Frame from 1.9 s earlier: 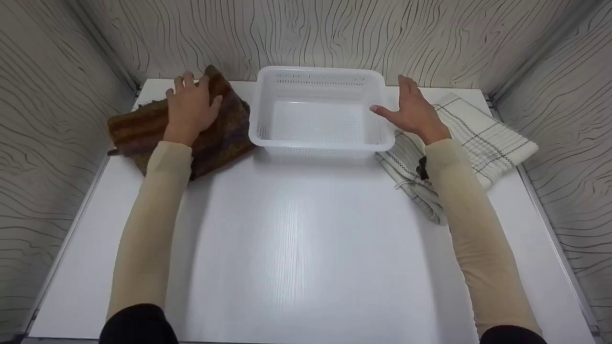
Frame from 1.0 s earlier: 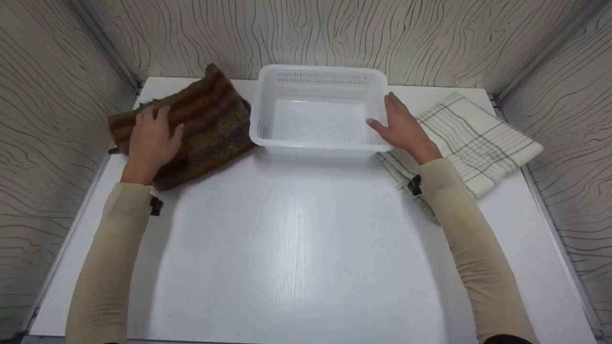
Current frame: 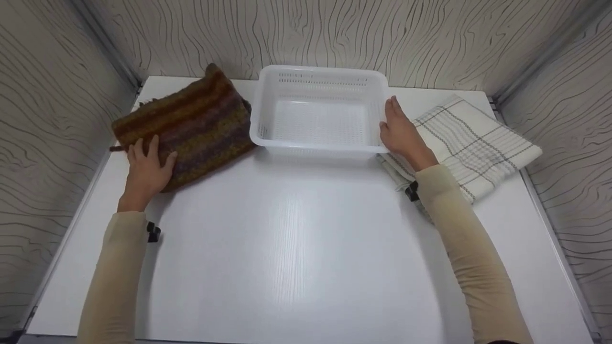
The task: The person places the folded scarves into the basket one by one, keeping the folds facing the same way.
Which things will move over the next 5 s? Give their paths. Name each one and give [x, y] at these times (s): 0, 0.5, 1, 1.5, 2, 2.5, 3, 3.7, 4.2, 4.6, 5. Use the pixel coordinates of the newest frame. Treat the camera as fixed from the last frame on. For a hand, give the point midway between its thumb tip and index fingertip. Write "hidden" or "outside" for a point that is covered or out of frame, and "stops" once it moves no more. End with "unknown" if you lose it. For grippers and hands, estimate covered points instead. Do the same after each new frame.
brown striped knit scarf: [187, 129] [186, 132] [186, 147] [183, 155] [183, 155] [183, 155] [187, 162] [194, 171] stops
left hand: [174, 153] [176, 162] [171, 174] [162, 178] [185, 157] [235, 147] [251, 169] [260, 183] [256, 132] [250, 134] [247, 139]

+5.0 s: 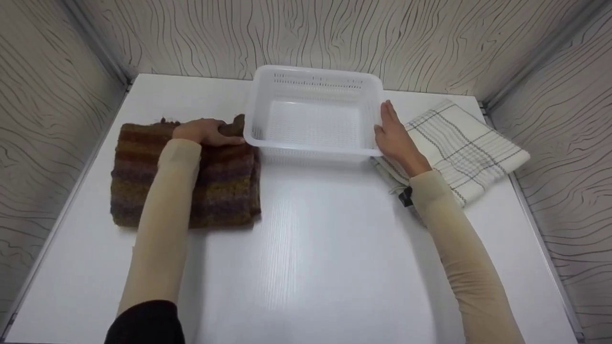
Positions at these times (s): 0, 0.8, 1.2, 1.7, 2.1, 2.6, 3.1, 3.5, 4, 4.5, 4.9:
brown striped knit scarf: [185, 173] [183, 191] [182, 197] [181, 204] [181, 207] [182, 206] [182, 206] [186, 205] [211, 205] [242, 211] [243, 212]
left hand: [241, 141] [240, 154] [243, 160] [246, 171] [246, 170] [199, 156] [134, 167] [147, 176] [174, 174] [205, 177] [205, 179]

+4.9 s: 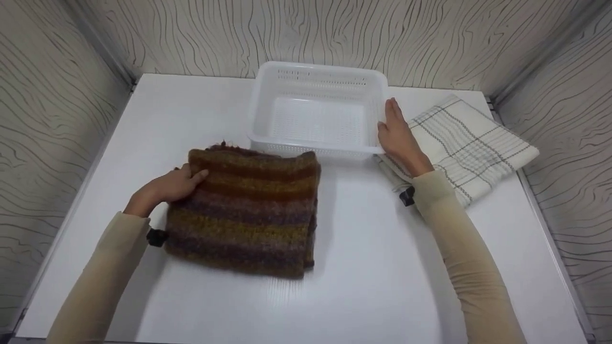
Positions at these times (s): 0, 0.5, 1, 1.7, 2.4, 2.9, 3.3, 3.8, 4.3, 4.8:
brown striped knit scarf: [246, 210] [245, 210] [258, 211] [286, 214] [314, 218] [319, 218] stops
left hand: [208, 178] [199, 188] [222, 191] [246, 189] [269, 195] [273, 195] [271, 193] [271, 185] [267, 182] [267, 202]

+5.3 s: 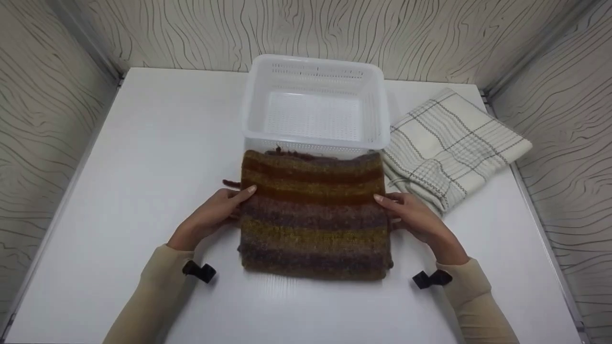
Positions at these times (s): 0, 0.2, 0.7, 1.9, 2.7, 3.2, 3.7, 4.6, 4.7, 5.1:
right hand: [385, 204] [382, 210] [383, 206] [390, 210] [390, 211] [392, 211] [389, 212] [399, 206] [400, 206] [404, 204]

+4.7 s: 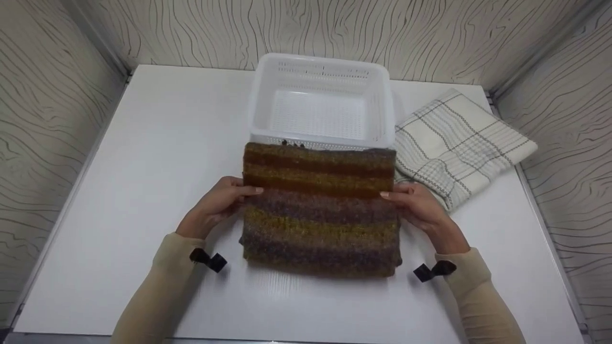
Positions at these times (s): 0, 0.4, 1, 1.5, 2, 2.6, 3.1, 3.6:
brown striped knit scarf: [320, 208] [323, 207] [328, 205] [331, 202] [333, 186] [339, 159] [343, 133] [347, 111]
left hand: [266, 202] [270, 200] [277, 192] [274, 186] [270, 168] [273, 143] [281, 118] [291, 95]
right hand: [404, 205] [408, 203] [407, 198] [411, 189] [418, 175] [424, 153] [424, 127] [429, 108]

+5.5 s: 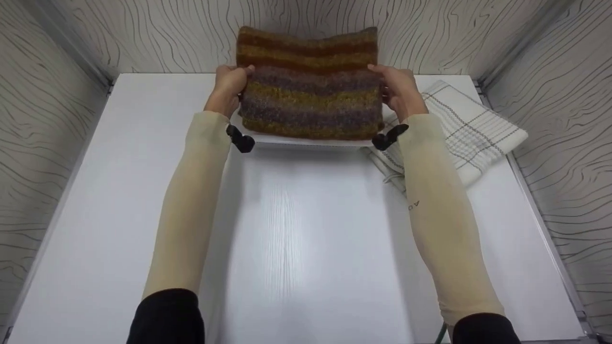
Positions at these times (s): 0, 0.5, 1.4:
left hand: [258, 80] [259, 86] [259, 94]
right hand: [379, 75] [380, 83] [377, 90]

